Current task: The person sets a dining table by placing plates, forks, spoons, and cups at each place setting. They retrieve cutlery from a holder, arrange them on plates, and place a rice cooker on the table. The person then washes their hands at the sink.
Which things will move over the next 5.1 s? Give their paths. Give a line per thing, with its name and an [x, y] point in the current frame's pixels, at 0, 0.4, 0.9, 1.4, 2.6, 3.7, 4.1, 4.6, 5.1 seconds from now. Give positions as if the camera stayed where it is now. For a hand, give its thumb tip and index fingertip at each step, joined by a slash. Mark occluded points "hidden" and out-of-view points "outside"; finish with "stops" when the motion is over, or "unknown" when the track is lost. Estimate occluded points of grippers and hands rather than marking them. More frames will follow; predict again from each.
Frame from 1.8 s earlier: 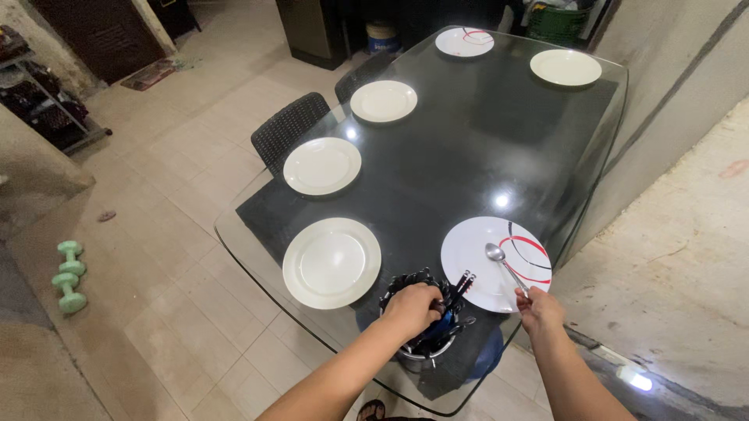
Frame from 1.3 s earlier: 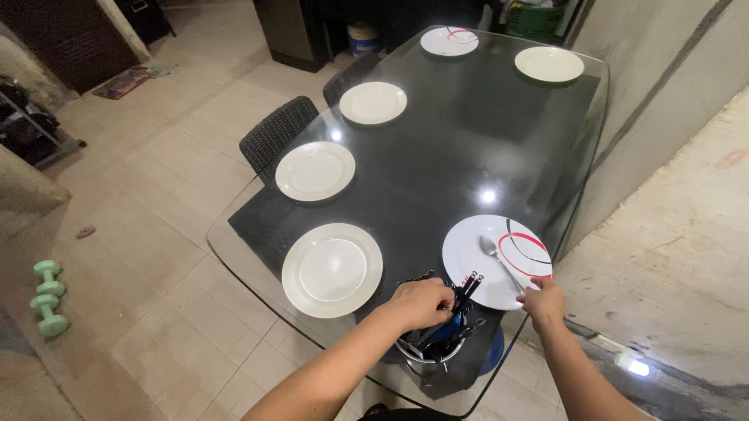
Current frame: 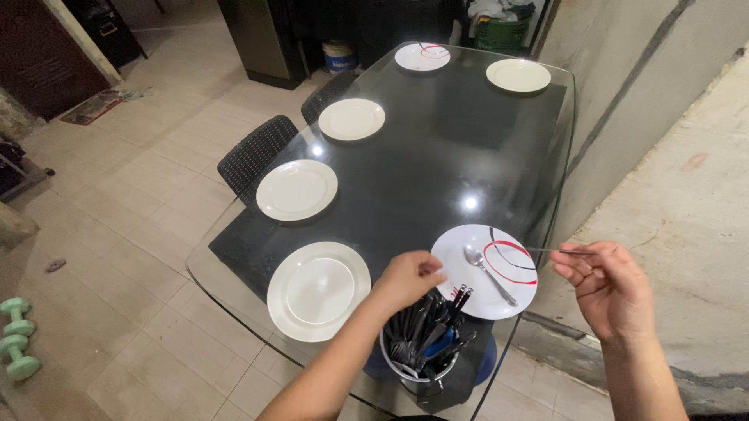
silver spoon: [488, 272] [488, 272] [479, 262] [479, 257] [481, 267] [484, 257] stops
silver fork: [548, 250] [475, 271] [471, 282] [466, 273] [473, 284] stops
left hand: [443, 276]/[438, 267] [509, 319]/[509, 309] [470, 313]/[464, 311] [470, 294]/[468, 295] [450, 315]/[440, 315] [375, 308]/[371, 297] [379, 313]/[375, 307] [393, 293]/[388, 288] [393, 304]/[392, 295]
right hand: [602, 252]/[590, 255] [487, 305]/[485, 291] [488, 292]/[485, 288] [490, 293]/[484, 279] [512, 275]/[498, 268] [381, 307]/[380, 294] [405, 307]/[406, 301] [397, 315]/[408, 289] [407, 313]/[411, 304]

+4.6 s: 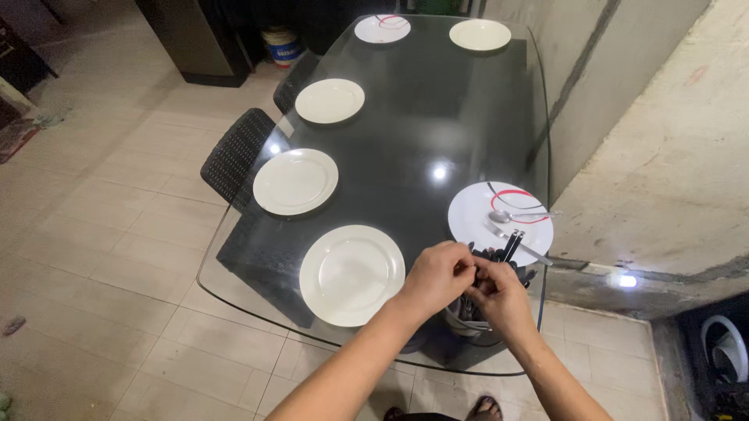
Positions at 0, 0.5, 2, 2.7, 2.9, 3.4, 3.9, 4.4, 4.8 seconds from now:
metal cutlery holder with utensils: [474, 306] [474, 306] [474, 306] [474, 306] [474, 306] [474, 306] [486, 302] [472, 241] [407, 188]
silver spoon: hidden hidden [400, 245] [376, 288] [372, 289] [364, 289] [359, 311] stops
silver fork: hidden hidden [356, 246] [357, 297] [360, 298] [358, 300] [332, 322] [341, 323] [341, 323]
left hand: [471, 269]/[465, 265] [467, 281]/[463, 272] [331, 270]/[336, 264] [352, 329]/[350, 325] [351, 330]/[350, 328] [348, 331]/[347, 330] [366, 283]/[366, 272] [423, 250]/[419, 234] [381, 200]/[381, 186]
right hand: [466, 291]/[471, 263] [473, 286]/[473, 277] [440, 273]/[429, 269] [388, 321]/[389, 316] [384, 323]/[391, 314] [387, 326]/[397, 320] [509, 330]/[483, 332] [484, 279]/[475, 280] [419, 221]/[411, 220]

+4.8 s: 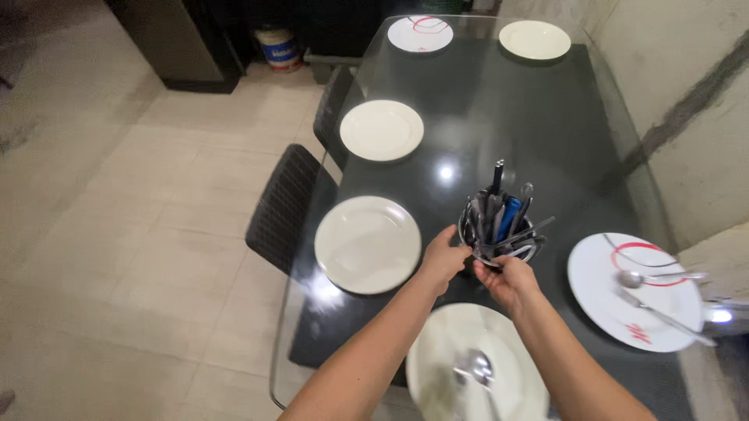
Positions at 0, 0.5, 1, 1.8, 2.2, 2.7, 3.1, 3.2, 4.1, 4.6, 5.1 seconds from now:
metal cutlery holder with utensils: [497, 230] [488, 229] [453, 235] stops
silver spoon: hidden hidden hidden hidden hidden [435, 236] [428, 253] [427, 254] [378, 300] [358, 301] [353, 284]
silver fork: hidden hidden hidden hidden hidden hidden [396, 232] [393, 229] [329, 215] [306, 224] [291, 204]
silver spoon: hidden hidden hidden hidden hidden hidden hidden hidden [368, 242] [347, 256] [344, 252]
silver spoon: hidden hidden hidden hidden hidden hidden hidden hidden [364, 238] [347, 247] [341, 242]
left hand: [470, 250]/[461, 227] [435, 260]/[438, 243] [441, 265]/[447, 249] [408, 250]/[421, 246] [420, 244]/[431, 252] [456, 252]/[459, 256] [433, 262]/[434, 268] [430, 263]/[431, 267] [356, 247]/[362, 248] [333, 256]/[346, 257] [326, 252]/[336, 255]
right hand: [498, 258]/[487, 257] [484, 249]/[471, 249] [466, 254]/[471, 253] [465, 240]/[467, 239] [454, 226]/[457, 223] [384, 243]/[385, 234] [411, 260]/[411, 264] [403, 261]/[408, 265] [366, 312]/[372, 314] [342, 307]/[351, 312] [326, 243]/[330, 248]

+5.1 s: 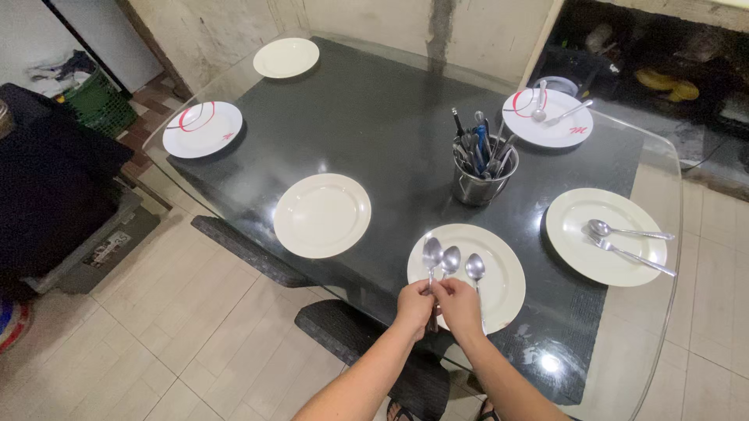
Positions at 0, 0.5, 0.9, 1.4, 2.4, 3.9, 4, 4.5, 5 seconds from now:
metal cutlery holder with utensils: [482, 171] [482, 171] [482, 171] [482, 171] [482, 171] [437, 176] [427, 171] [419, 174] [419, 174]
silver spoon: [476, 278] [476, 278] [476, 278] [479, 293] [472, 295] stops
silver fork: [431, 281] [453, 293] [445, 298] [441, 292] stops
silver spoon: [446, 274] [417, 285] [421, 295] [437, 289] hidden hidden hidden hidden hidden
silver spoon: [432, 274] [412, 285] [416, 293] [432, 286] hidden hidden hidden hidden hidden
left hand: [439, 292]/[442, 284] [422, 300]/[421, 289] [428, 309]/[427, 299] [440, 301]/[439, 294] [509, 199]/[495, 179] [383, 202]/[383, 184] [378, 199]/[378, 181] [370, 182]/[372, 165] [377, 169]/[390, 159]
right hand: [435, 286]/[436, 286] [453, 290]/[452, 295] [445, 298]/[448, 301] [477, 308]/[484, 293] [538, 159]/[536, 161] [414, 190]/[413, 179] [402, 188]/[401, 175] [375, 169]/[390, 155] [378, 155]/[383, 157]

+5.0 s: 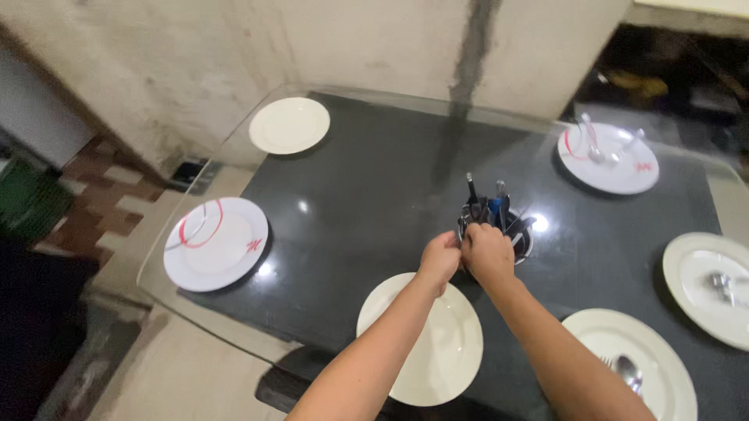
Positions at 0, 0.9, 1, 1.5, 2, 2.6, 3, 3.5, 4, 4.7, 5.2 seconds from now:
silver spoon: hidden hidden [456, 253] [425, 266] [433, 282] [445, 346] [444, 359] stops
silver fork: hidden [425, 237] [436, 246] [398, 257] [381, 268] [373, 309] [392, 362] [410, 374] [407, 347] [388, 337] [388, 337]
silver spoon: hidden hidden hidden [428, 270] [405, 278] [400, 318] [411, 338] [381, 339] [387, 312] [483, 241] hidden
left hand: [459, 252]/[468, 236] [458, 243]/[472, 260] [460, 254]/[469, 264] [431, 271]/[442, 270] [408, 275]/[418, 272] [391, 319]/[398, 307] [409, 352]/[416, 348] [386, 354]/[393, 335] [383, 320]/[392, 300] [458, 247]/[466, 244] [476, 261]/[479, 258]
right hand: [464, 240]/[469, 240] [439, 278]/[425, 262] [422, 300]/[411, 285] [433, 282]/[433, 278] [437, 304]/[434, 306] [452, 373]/[458, 358] [407, 379]/[412, 371] [417, 372]/[419, 375] [418, 358]/[423, 356] [487, 264]/[498, 249] [527, 243]/[529, 241]

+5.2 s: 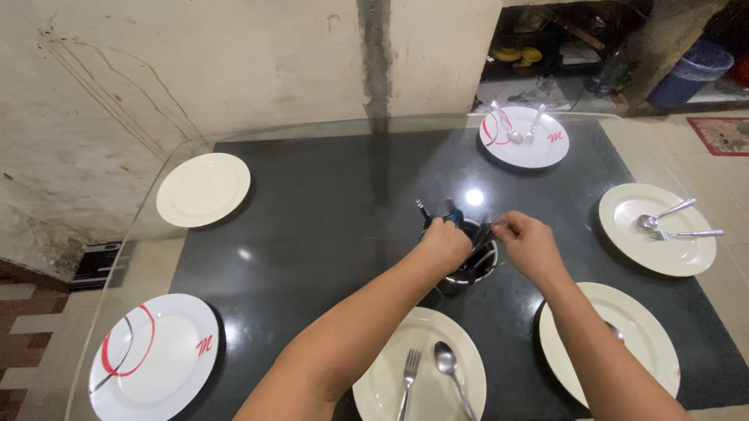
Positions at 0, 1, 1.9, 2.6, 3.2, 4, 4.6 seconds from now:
silver spoon: hidden hidden [471, 249] [468, 231] [336, 303] [211, 356] [212, 359]
silver fork: hidden hidden hidden [380, 238] [308, 295] [191, 360] [170, 360]
left hand: [452, 259]/[453, 255] [424, 237]/[427, 225] [451, 218]/[443, 218] [347, 260]/[346, 252] [306, 332]/[307, 325] [176, 385]/[180, 375] [154, 398]/[152, 384]
right hand: [497, 228]/[497, 225] [481, 241]/[477, 238] [494, 226]/[488, 223] [481, 274]/[486, 251] [342, 336]/[339, 324] [209, 382]/[216, 371] [210, 389]/[220, 368]

